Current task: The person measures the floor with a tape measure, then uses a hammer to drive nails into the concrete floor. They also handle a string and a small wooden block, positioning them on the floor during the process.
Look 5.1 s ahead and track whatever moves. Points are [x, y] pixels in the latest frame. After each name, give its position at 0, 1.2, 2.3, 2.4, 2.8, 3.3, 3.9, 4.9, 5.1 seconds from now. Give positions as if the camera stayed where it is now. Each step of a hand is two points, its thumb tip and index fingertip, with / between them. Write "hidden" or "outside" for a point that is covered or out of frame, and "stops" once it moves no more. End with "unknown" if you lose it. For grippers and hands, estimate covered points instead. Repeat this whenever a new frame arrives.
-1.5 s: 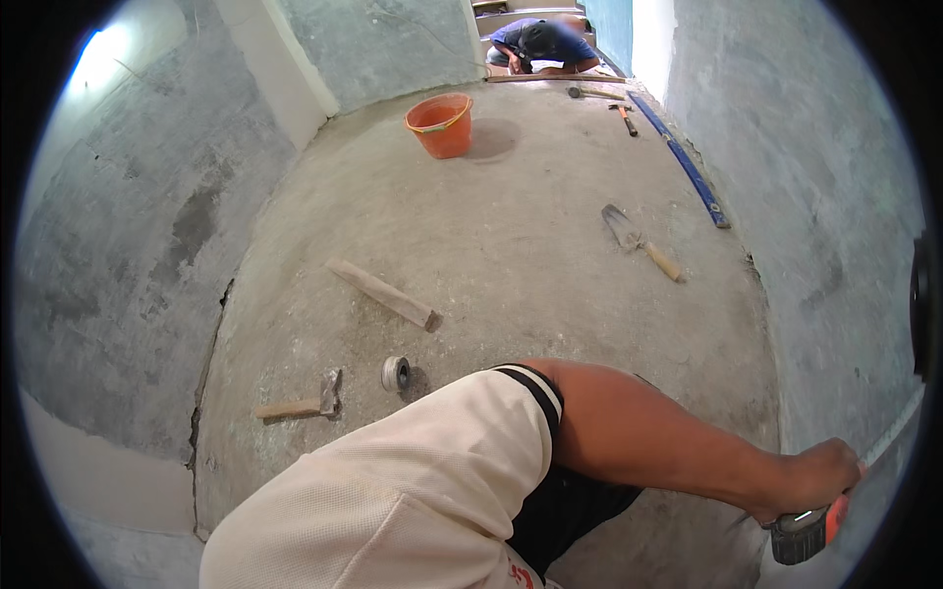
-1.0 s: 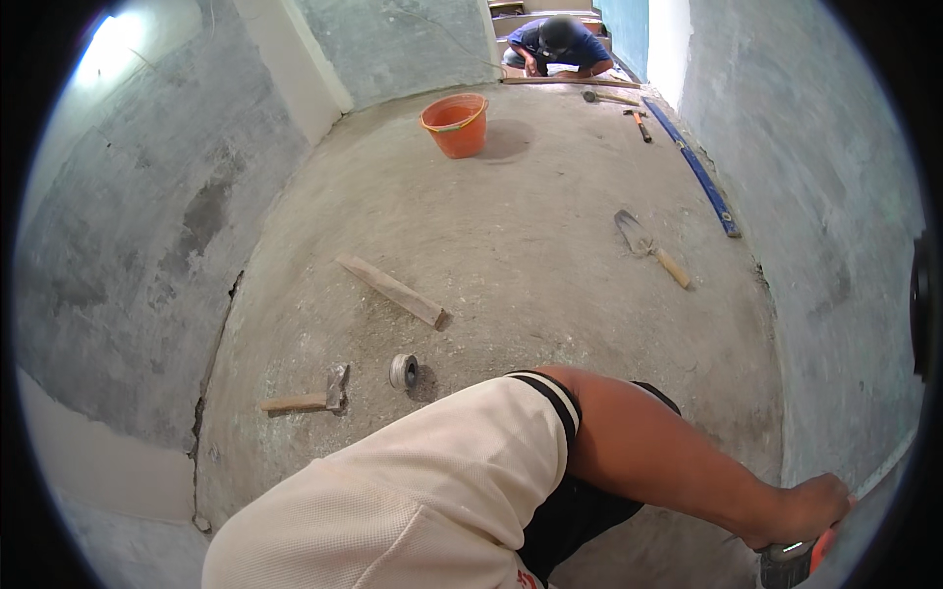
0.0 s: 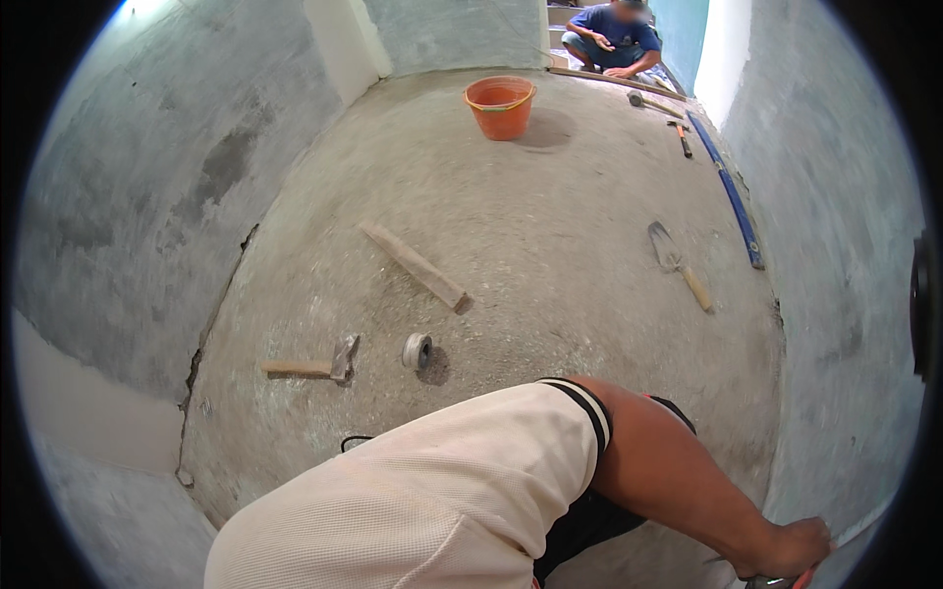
orange and black tape measure: [776, 582] [771, 585] [772, 587] [771, 587] outside [764, 588] stops

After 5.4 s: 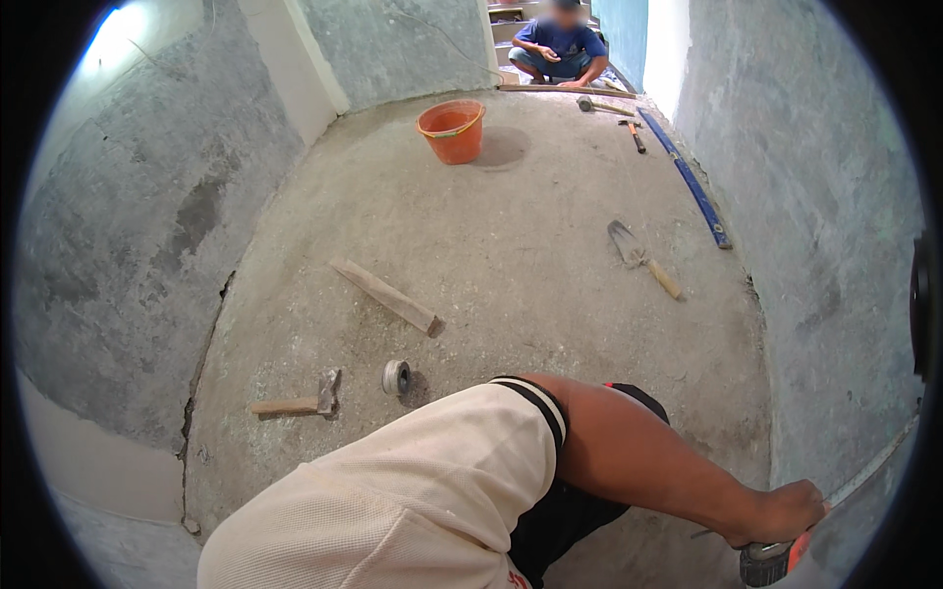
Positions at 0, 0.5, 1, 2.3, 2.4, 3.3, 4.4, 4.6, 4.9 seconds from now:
orange and black tape measure: [771, 561] [763, 554] [767, 561] [256, 312] [256, 236] [280, 218] [293, 250] [281, 230] [287, 215]
left hand: [822, 500]/[797, 531] [819, 499]/[795, 528] [820, 505]/[797, 533] [377, 242]/[357, 306] [359, 182]/[349, 234] [280, 212]/[283, 219] [294, 251]/[299, 248] [287, 231]/[290, 228] [287, 218]/[291, 213]
right hand: outside outside outside [480, 210]/[470, 232] [498, 152]/[489, 168] [441, 98]/[459, 117] [380, 76]/[392, 87] [373, 77]/[382, 86] [359, 73]/[367, 79]

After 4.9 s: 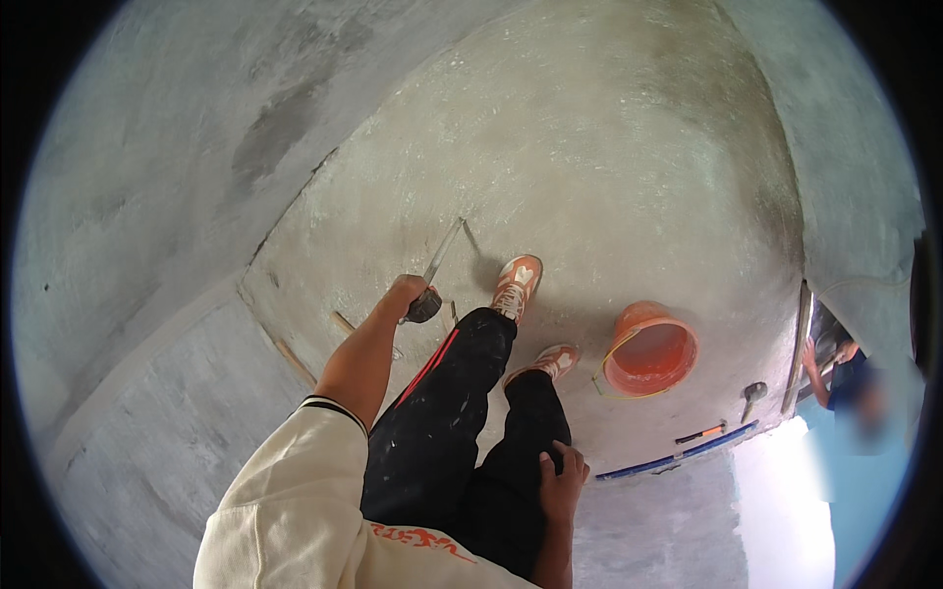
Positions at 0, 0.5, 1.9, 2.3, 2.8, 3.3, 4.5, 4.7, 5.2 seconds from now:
orange and black tape measure: [423, 305] [452, 245] [752, 13] [757, 10] [759, 6] [759, 9] [628, 90] [608, 141] [615, 143]
left hand: [423, 289]/[429, 296] [457, 227]/[463, 234] [753, 32]/[747, 27] [755, 27]/[752, 20] [755, 24]/[752, 16] [756, 26]/[752, 20] [642, 109]/[629, 112] [629, 161]/[609, 161] [629, 174]/[611, 171]
right hand: [543, 458]/[557, 444] [578, 426]/[590, 411] unknown

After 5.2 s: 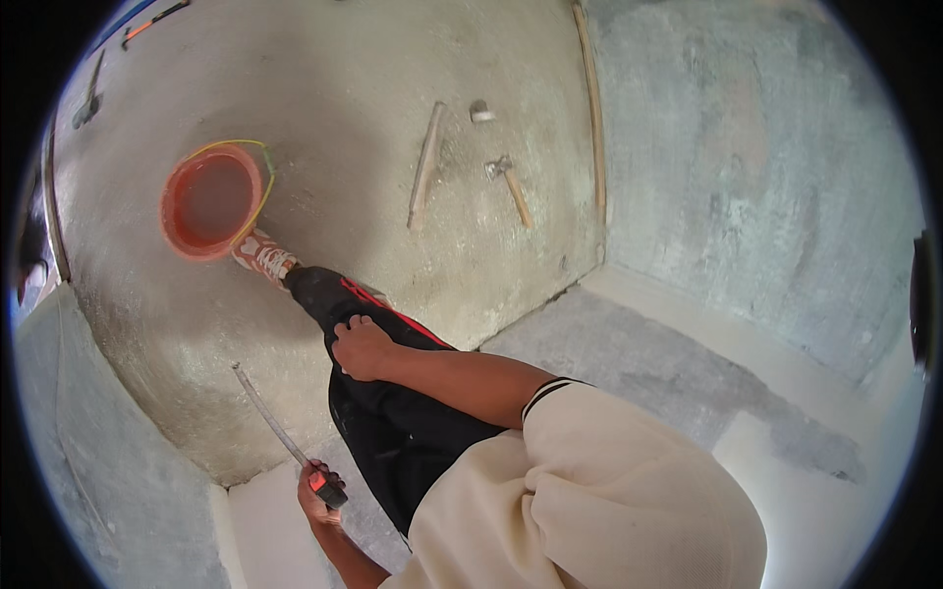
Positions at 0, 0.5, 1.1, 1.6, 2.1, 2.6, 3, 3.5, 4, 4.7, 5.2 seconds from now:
orange and black tape measure: [327, 489] [406, 413] [538, 314] [449, 329] [477, 328] [510, 329] [526, 313] [511, 242] [391, 137] [141, 137] [100, 164]
left hand: [307, 463]/[318, 466] [383, 396]/[391, 387] [508, 310]/[517, 300] [433, 323]/[434, 319] [461, 320]/[467, 317] [492, 316]/[500, 310] [500, 298]/[511, 293] [470, 225]/[476, 217] [372, 141]/[360, 142] [126, 152]/[135, 172] [95, 170]/[111, 185]
right hand: [349, 377]/[350, 354] [419, 407]/[403, 386] [540, 315]/[523, 302] [547, 319]/[534, 304] [543, 319]/[533, 309] [542, 315]/[533, 304] [537, 298]/[525, 296] [516, 227]/[493, 227] [382, 117]/[376, 141] outside unknown

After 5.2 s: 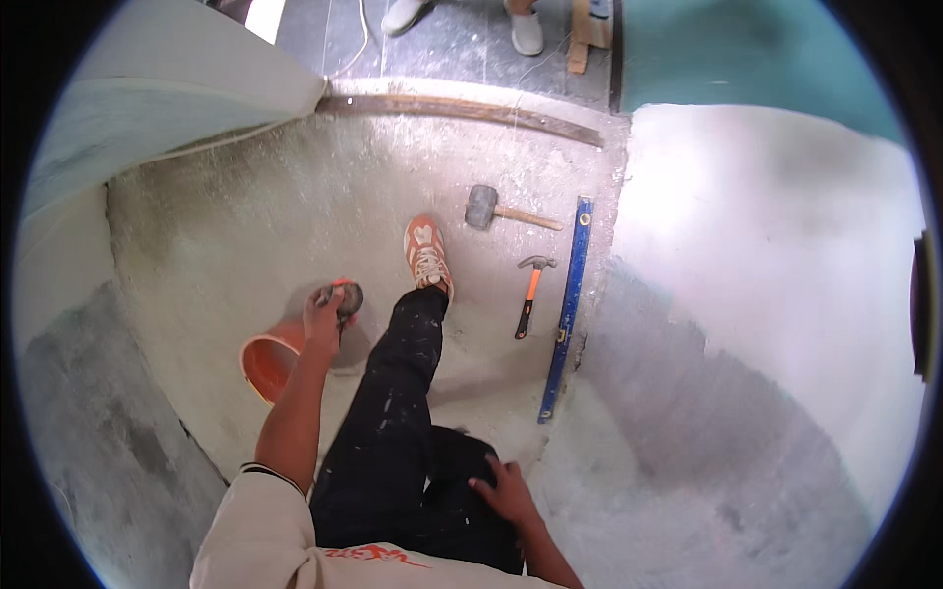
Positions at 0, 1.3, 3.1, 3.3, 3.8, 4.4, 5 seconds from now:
orange and black tape measure: [342, 299] [438, 361] [500, 256] [540, 242] [556, 186] stops
left hand: [339, 291]/[325, 287] [448, 362]/[457, 342] [524, 236]/[512, 232] [553, 237]/[532, 227] [533, 222]/[530, 231] [514, 106]/[518, 105] [504, 110]/[513, 106]
right hand: [472, 483]/[489, 458] [477, 352]/[489, 359] [498, 260]/[516, 245] [525, 249]/[530, 242] [563, 232]/[558, 230] [524, 109]/[522, 108] [519, 107]/[517, 106]

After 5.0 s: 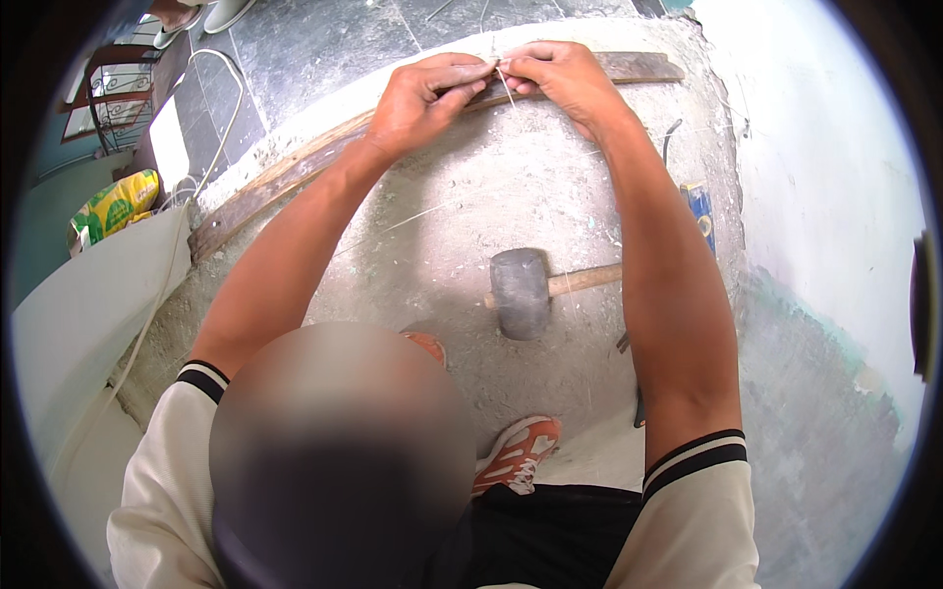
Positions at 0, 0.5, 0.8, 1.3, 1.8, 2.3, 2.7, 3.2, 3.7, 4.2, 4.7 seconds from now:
claw hammer with orange and black handle: [637, 395] [637, 395] [637, 395] [637, 395] [637, 395] [637, 395] [648, 369] [648, 366] [649, 364] [646, 364] [641, 341]
left hand: [476, 85]/[490, 68] [473, 84]/[484, 70] [470, 84]/[487, 69] [472, 84]/[488, 70] [467, 83]/[485, 69] [478, 74]/[486, 56] [495, 73]/[491, 55] [491, 66]/[489, 57] [488, 66]/[491, 58] [485, 67]/[486, 59] [462, 54]/[464, 42]
right hand: [504, 65]/[499, 65] [504, 68]/[499, 74] [505, 70]/[502, 78] [507, 70]/[501, 77] [504, 68]/[498, 75] [680, 328]/[678, 313] [648, 422]/[648, 410] [653, 410]/[653, 398] [653, 408]/[653, 396] [650, 409]/[650, 396] [620, 387]/[622, 376]

